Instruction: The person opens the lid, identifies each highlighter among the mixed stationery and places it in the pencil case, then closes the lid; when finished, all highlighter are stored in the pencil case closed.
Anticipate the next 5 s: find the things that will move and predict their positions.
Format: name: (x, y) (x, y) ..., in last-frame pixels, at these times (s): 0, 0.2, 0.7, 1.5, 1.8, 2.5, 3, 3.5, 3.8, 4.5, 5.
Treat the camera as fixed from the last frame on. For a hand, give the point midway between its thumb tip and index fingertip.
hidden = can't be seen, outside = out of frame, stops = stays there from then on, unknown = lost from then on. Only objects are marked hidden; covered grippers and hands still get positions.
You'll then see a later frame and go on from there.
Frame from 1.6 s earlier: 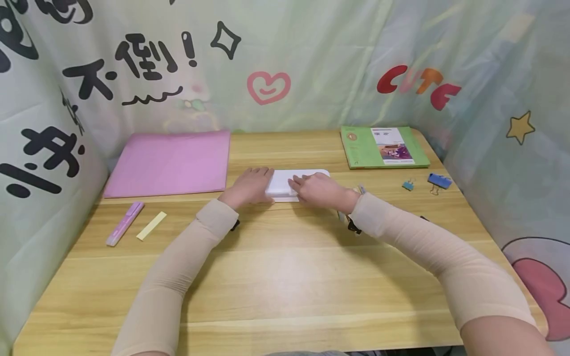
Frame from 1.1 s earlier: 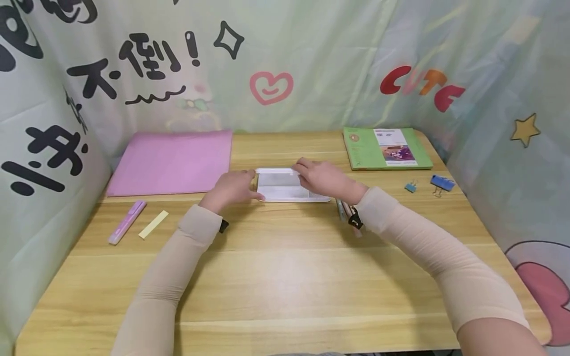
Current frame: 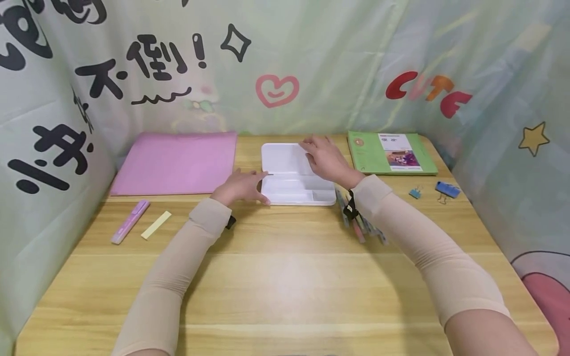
gray-green highlighter: (343, 211) (343, 211) (343, 211) (342, 209) (342, 203) (308, 182) (301, 187) stops
pink highlighter: (356, 226) (356, 226) (356, 226) (356, 226) (356, 226) (356, 226) (356, 226) (356, 226) (356, 226) (352, 220) (350, 213)
right hand: (307, 148) (309, 151) (343, 188) (348, 207) (349, 204) (313, 182) (305, 186) (321, 182) (352, 194) (357, 219) (355, 210)

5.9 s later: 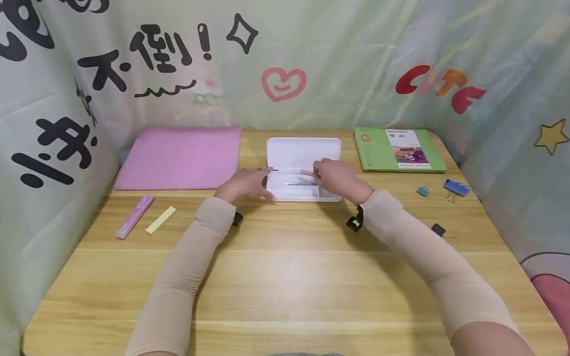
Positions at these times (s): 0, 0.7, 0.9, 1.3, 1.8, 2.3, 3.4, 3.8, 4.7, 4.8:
pink highlighter: (319, 175) (307, 180) stops
pale yellow highlighter: (366, 213) (366, 213) (366, 213) (366, 213) (366, 213) (363, 209) (323, 177) (305, 176) stops
right hand: (321, 177) (311, 180) (317, 178) (355, 176) (370, 205) (368, 210) (328, 178) (313, 175) (334, 177) (346, 178)

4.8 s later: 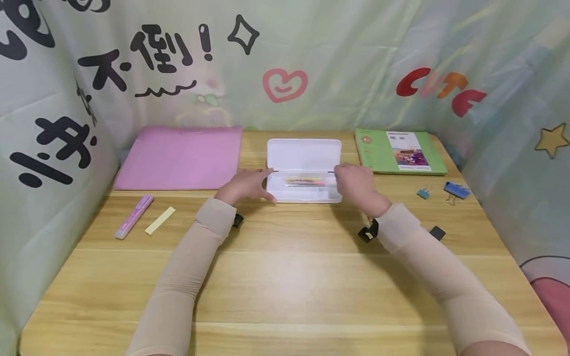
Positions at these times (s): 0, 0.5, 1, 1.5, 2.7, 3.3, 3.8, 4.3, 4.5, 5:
blue highlighter: (373, 218) (373, 218) (368, 215) (353, 196) (301, 183) stops
cream highlighter: (379, 216) (379, 216) (379, 216) (379, 216) (379, 216) (379, 216) (379, 216) (375, 213) (372, 210) (335, 182)
right hand: (346, 179) (376, 200) (375, 214) (356, 194) (307, 180) (341, 179) (384, 205) (382, 212) (380, 213) (342, 184)

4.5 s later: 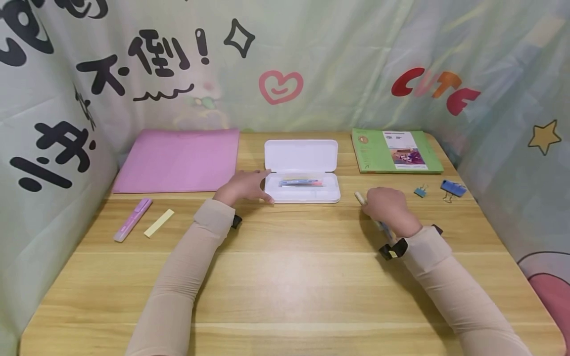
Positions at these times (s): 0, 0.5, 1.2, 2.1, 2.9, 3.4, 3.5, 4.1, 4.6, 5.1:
cream highlighter: (368, 209) (331, 182) (299, 175) stops
blue highlighter: (384, 225) hidden hidden hidden (380, 219) (371, 206) (365, 200) (314, 176) (298, 176) (297, 176)
right hand: (376, 212) (338, 183) (306, 176) (362, 182) (385, 216) (372, 201) (366, 196) (314, 174) (302, 173) (303, 174)

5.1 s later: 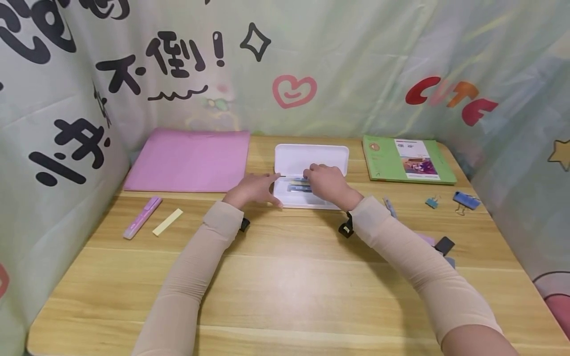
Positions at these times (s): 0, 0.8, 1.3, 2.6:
blue-gray highlighter: (393, 212) (393, 212) (400, 218) (311, 184)
right hand: (313, 179) (390, 199) (403, 220) (319, 183)

